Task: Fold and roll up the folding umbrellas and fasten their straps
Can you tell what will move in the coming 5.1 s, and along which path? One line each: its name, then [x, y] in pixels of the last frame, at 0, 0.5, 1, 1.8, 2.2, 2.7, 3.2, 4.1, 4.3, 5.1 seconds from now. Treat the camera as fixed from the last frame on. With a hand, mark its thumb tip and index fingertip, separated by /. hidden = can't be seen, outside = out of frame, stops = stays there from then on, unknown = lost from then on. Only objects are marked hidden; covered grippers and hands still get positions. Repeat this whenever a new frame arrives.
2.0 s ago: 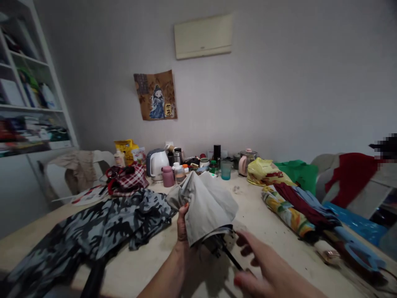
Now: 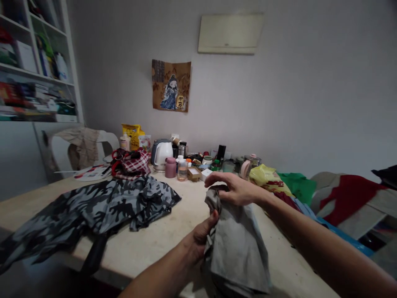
light grey folding umbrella: [236, 240] [221, 217] [223, 211] [228, 219] [244, 228] [239, 231] [229, 218] [231, 231] [227, 233] [222, 228]
left hand: [217, 211]/[239, 220] [215, 206]/[220, 203] [213, 208]/[221, 212] [223, 216]/[233, 214] [250, 239]/[245, 221] [246, 237]/[238, 213] [231, 225]/[232, 212] [220, 231]/[232, 225] [216, 231]/[229, 226] [214, 224]/[226, 222]
right hand: [221, 195]/[206, 186] [234, 181]/[235, 176] [227, 263]/[231, 263] [232, 198]/[225, 168] [205, 171]/[213, 173] [206, 188]/[218, 187] [223, 160]/[226, 165] [240, 157]/[234, 159] [253, 171]/[242, 162] [233, 208]/[219, 198]

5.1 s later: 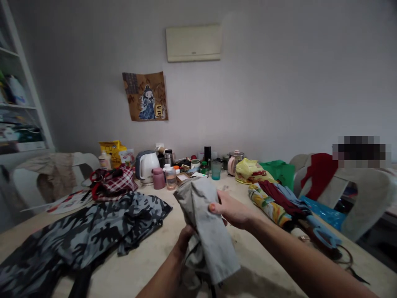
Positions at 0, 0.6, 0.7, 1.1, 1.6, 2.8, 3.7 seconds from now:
light grey folding umbrella: [206, 230] [222, 219] [222, 211] [226, 211] [225, 205] [221, 219] [204, 207]
left hand: [200, 228]/[213, 223] [228, 227]/[231, 220] [222, 225]/[230, 226] [235, 215]/[233, 215] [231, 225]/[224, 220] [214, 218]/[227, 220] [201, 210]/[209, 211]
right hand: [209, 208]/[201, 201] [206, 187]/[214, 163] [212, 180]/[219, 159] [215, 182]/[227, 166] [218, 179]/[222, 173] [212, 186]/[210, 179] [227, 221]/[223, 224]

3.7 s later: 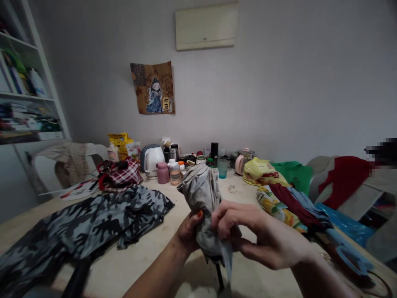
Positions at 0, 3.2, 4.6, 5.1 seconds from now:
light grey folding umbrella: [205, 211] [204, 213] [196, 216] [194, 216]
left hand: [202, 213]/[212, 215] [188, 214]/[203, 211] [190, 214]/[208, 213] [195, 214]/[207, 212]
right hand: [232, 234]/[227, 239] [209, 191]/[224, 192] [208, 208]/[210, 221] [223, 227]/[228, 255]

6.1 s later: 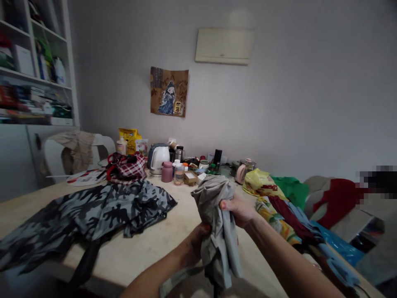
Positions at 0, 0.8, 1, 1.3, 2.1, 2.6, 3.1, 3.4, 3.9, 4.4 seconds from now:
light grey folding umbrella: [218, 228] [224, 218] [227, 209] [232, 204] [241, 207] [241, 211] [234, 212] [243, 216] stops
left hand: [209, 224]/[227, 233] [221, 208]/[223, 207] [223, 210]/[216, 203] [231, 221]/[228, 222] [239, 233]/[244, 238] [237, 235]/[233, 236] [209, 219]/[201, 200] [256, 227]/[242, 206] [255, 230]/[246, 219] [253, 225]/[246, 216]
right hand: [220, 208]/[205, 190] [220, 185]/[221, 177] [227, 180]/[229, 174] [229, 178]/[233, 169] [235, 181]/[243, 170] [236, 182]/[244, 169] [234, 181]/[243, 169] [238, 185]/[245, 169] [239, 186]/[250, 160] [247, 177]/[246, 162]

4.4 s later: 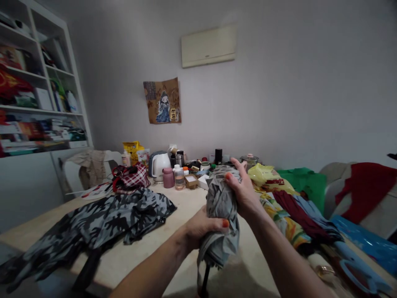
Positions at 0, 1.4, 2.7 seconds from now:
light grey folding umbrella: [221, 215] [230, 199] [228, 200]
left hand: [229, 224]/[230, 215] [235, 207]/[215, 181] [230, 214]/[234, 205]
right hand: [221, 175]/[230, 158] [229, 167]/[244, 163] [225, 172]/[232, 170]

